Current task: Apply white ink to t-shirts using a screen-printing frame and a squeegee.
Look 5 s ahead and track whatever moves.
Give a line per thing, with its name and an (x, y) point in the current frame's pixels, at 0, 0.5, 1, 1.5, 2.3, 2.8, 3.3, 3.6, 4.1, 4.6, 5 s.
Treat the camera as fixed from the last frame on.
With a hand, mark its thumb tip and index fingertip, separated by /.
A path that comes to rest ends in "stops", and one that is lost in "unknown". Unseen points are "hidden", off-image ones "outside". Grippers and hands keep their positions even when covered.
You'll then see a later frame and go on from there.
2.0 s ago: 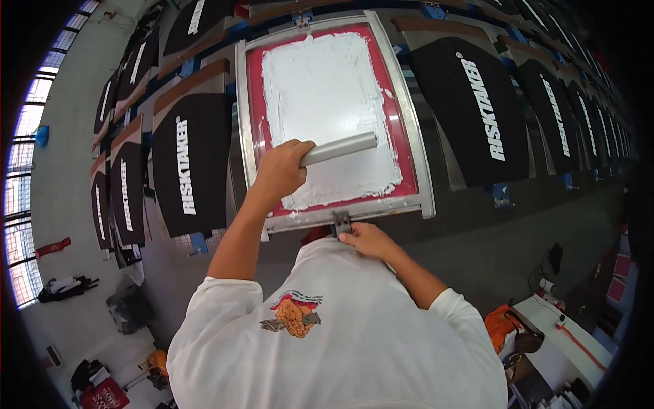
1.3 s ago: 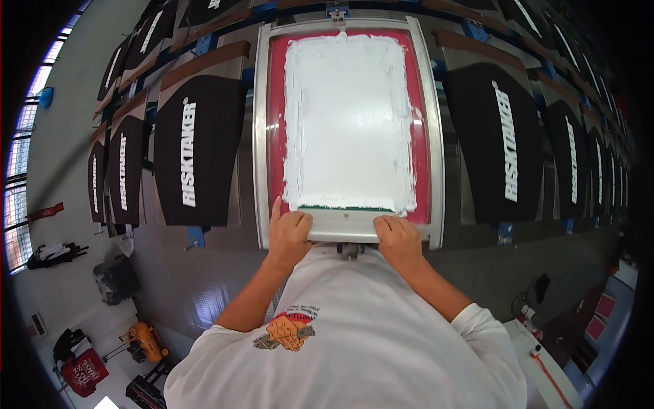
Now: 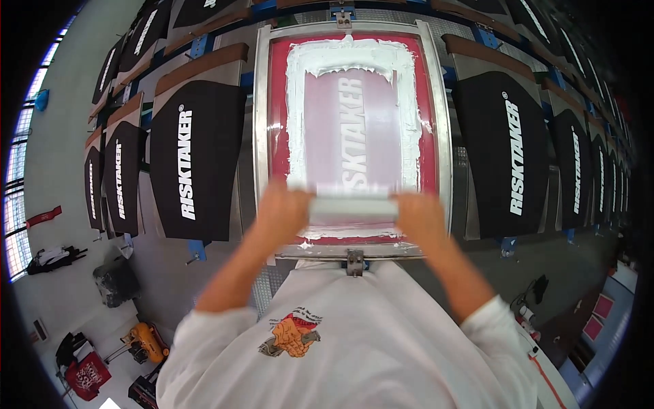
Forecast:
aluminum screen-printing frame with red mesh: (352, 133) (352, 133) (352, 133) (354, 139) (355, 131) (361, 136) (471, 146) (483, 140) (480, 135) (491, 141) (486, 139)
metal-handled squeegee: (353, 209) (350, 76) (347, 29) (347, 61) (311, 160) (289, 176) (428, 172) (458, 160) (456, 162) (481, 160) (486, 168)
left hand: (306, 201)/(314, 194) (310, 81)/(313, 76) (335, 44)/(336, 26) (329, 72)/(334, 56) (311, 176)/(290, 163) (284, 185)/(280, 176) (430, 181)/(419, 170) (462, 168)/(448, 158) (460, 172)/(447, 161) (485, 171)/(470, 159) (492, 181)/(476, 166)
right hand: (403, 205)/(395, 194) (391, 79)/(386, 74) (385, 227)/(385, 230) (350, 272)/(352, 270) (358, 262)/(360, 264) (455, 215)/(444, 219) (534, 229)/(522, 232) (543, 213)/(531, 219) (539, 204)/(531, 207) (489, 251)/(485, 251) (483, 245)/(481, 245)

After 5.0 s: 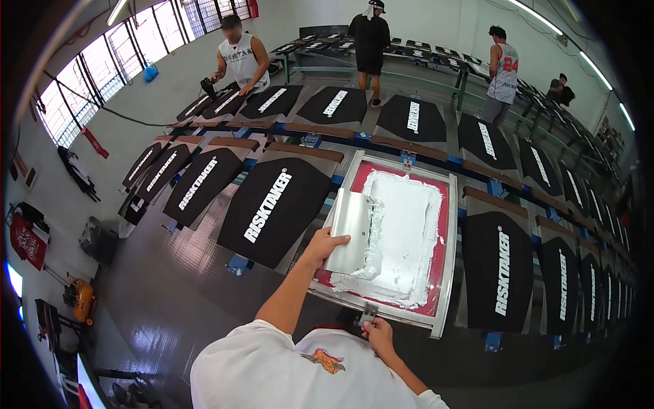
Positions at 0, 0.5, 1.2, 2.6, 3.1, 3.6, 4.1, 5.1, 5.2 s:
metal-handled squeegee: (350, 232) (347, 226) (342, 225) (413, 182) (391, 244) (372, 289) (391, 233) (399, 208) (380, 262)
left hand: (349, 238)/(346, 233) (345, 232)/(342, 226) (340, 231)/(337, 226) (396, 185)/(404, 176) (366, 242)/(382, 238) (352, 285)/(366, 282) (360, 228)/(365, 225) (370, 208)/(373, 202) (349, 250)/(357, 246)
right hand: (365, 322)/(364, 324) (364, 322)/(363, 326) (364, 323)/(365, 327) (361, 340)/(364, 340) (362, 329)/(364, 333) (389, 298)/(400, 285) (415, 240)/(415, 242) (425, 227)/(423, 224) (414, 277)/(410, 269)

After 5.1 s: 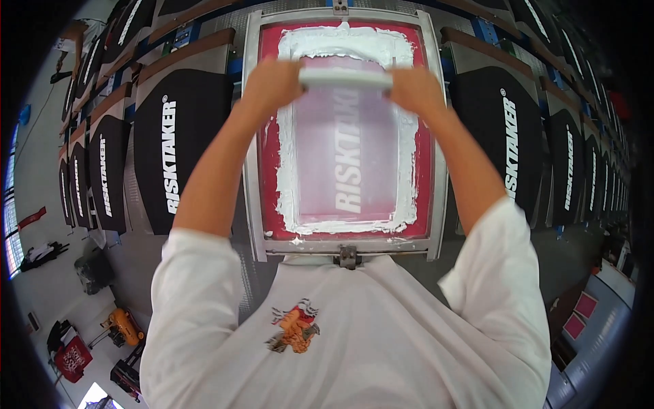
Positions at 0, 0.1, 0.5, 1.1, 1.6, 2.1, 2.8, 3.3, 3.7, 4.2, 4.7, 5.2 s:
aluminum screen-printing frame with red mesh: (345, 127) (345, 127) (345, 127) (345, 127) (342, 130) (343, 119) (344, 123) (469, 141) (495, 147) (501, 147) (489, 146) (497, 144)
metal-handled squeegee: (344, 79) (339, 175) (343, 113) (345, 21) (346, 55) (348, 225) (254, 153) (396, 148) (445, 146) (468, 130) (500, 116) (514, 209)
left hand: (297, 94)/(297, 83) (288, 176)/(296, 164) (296, 125)/(303, 111) (329, 31)/(333, 16) (329, 66)/(335, 51) (337, 227)/(340, 215) (245, 159)/(244, 155) (397, 154)/(383, 145) (452, 150)/(435, 142) (475, 137)/(461, 122) (488, 118)/(498, 112) (502, 217)/(510, 204)
right hand: (395, 98)/(389, 91) (394, 182)/(386, 168) (388, 113)/(383, 113) (376, 205)/(376, 205) (338, 263)/(344, 263) (332, 249)/(339, 245) (435, 198)/(428, 203) (522, 216)/(509, 216) (538, 207)/(525, 210) (534, 218)/(532, 215) (480, 258)/(477, 257) (480, 246)/(477, 244)

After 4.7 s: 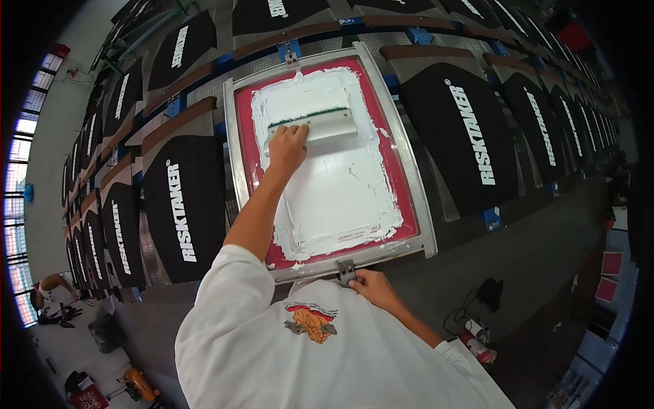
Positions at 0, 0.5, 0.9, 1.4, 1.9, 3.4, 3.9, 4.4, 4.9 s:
metal-handled squeegee: (313, 128) (333, 220) (333, 235) (312, 123) (342, 241) (301, 76) (306, 93) (345, 244) (249, 194)
left hand: (298, 139)/(307, 126) (307, 235)/(318, 217) (312, 247)/(321, 233) (274, 140)/(276, 135) (303, 252)/(306, 243) (296, 90)/(294, 75) (296, 103)/(297, 90) (332, 250)/(333, 239) (247, 194)/(245, 192)
right hand: (351, 282)/(353, 281) (346, 269)/(348, 268) (360, 234)/(361, 220) (343, 116)/(342, 117) (380, 226)/(372, 226) (356, 169)/(362, 164) (347, 281)/(350, 278) (341, 265)/(345, 262) (419, 202)/(429, 200)

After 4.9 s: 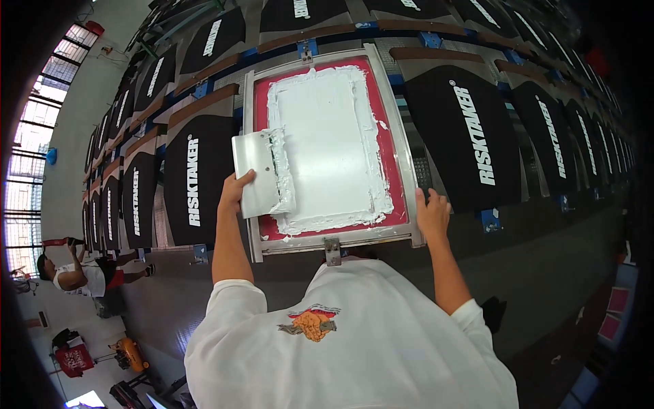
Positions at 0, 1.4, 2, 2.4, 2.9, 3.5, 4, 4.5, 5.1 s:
aluminum screen-printing frame with red mesh: (325, 149) (465, 132) (456, 138) (455, 130) (464, 130) stops
metal-handled squeegee: (257, 173) (419, 131) (460, 109) (492, 166) (488, 192) (461, 98) (464, 107) (492, 206) (454, 66)
left hand: (255, 171)/(254, 172) (424, 131)/(412, 127) (449, 110)/(457, 102) (478, 172)/(485, 161) (467, 200)/(469, 194) (437, 106)/(434, 100) (436, 108)/(439, 107) (464, 208)/(468, 205) (440, 67)/(438, 63)
right hand: (413, 194)/(425, 195) (529, 183)/(529, 183) (481, 240)/(482, 242) (479, 229)/(478, 230) (508, 193)/(507, 189) (487, 110)/(484, 109) (485, 108)/(481, 107) (511, 200)/(508, 196) (473, 74)/(471, 59)

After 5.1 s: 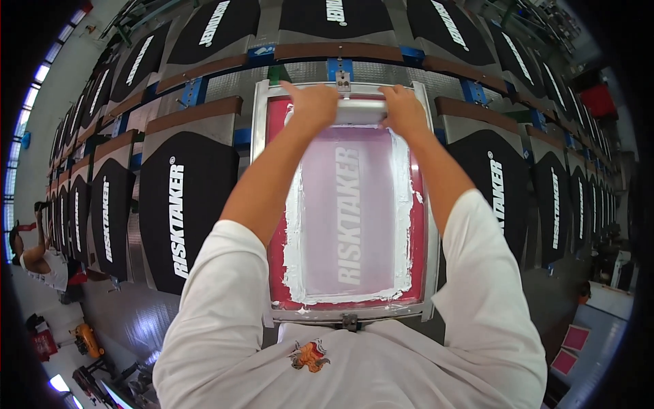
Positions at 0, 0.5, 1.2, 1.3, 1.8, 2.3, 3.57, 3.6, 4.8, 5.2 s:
aluminum screen-printing frame with red mesh: (346, 200) (342, 196) (340, 193) (343, 195) (336, 198) (439, 202) (453, 195) (455, 196) (476, 192) (477, 191)
metal-handled squeegee: (353, 110) (345, 97) (348, 303) (345, 282) (258, 230) (377, 226) (478, 158) (480, 166) (495, 261) (496, 261)
left hand: (329, 114)/(329, 106) (341, 106)/(344, 88) (336, 306)/(344, 299) (338, 289)/(335, 277) (255, 226)/(254, 219) (383, 225)/(370, 215) (473, 158)/(481, 150) (474, 167)/(482, 160) (489, 268)/(492, 257) (489, 267)/(493, 257)
right hand: (383, 121)/(383, 98) (342, 331)/(343, 331) (333, 313)/(337, 310) (334, 316)/(336, 314) (430, 266)/(422, 267) (501, 269)/(487, 270) (468, 307)/(466, 307) (468, 307)/(466, 306) (476, 282)/(472, 284) (477, 284)/(476, 283)

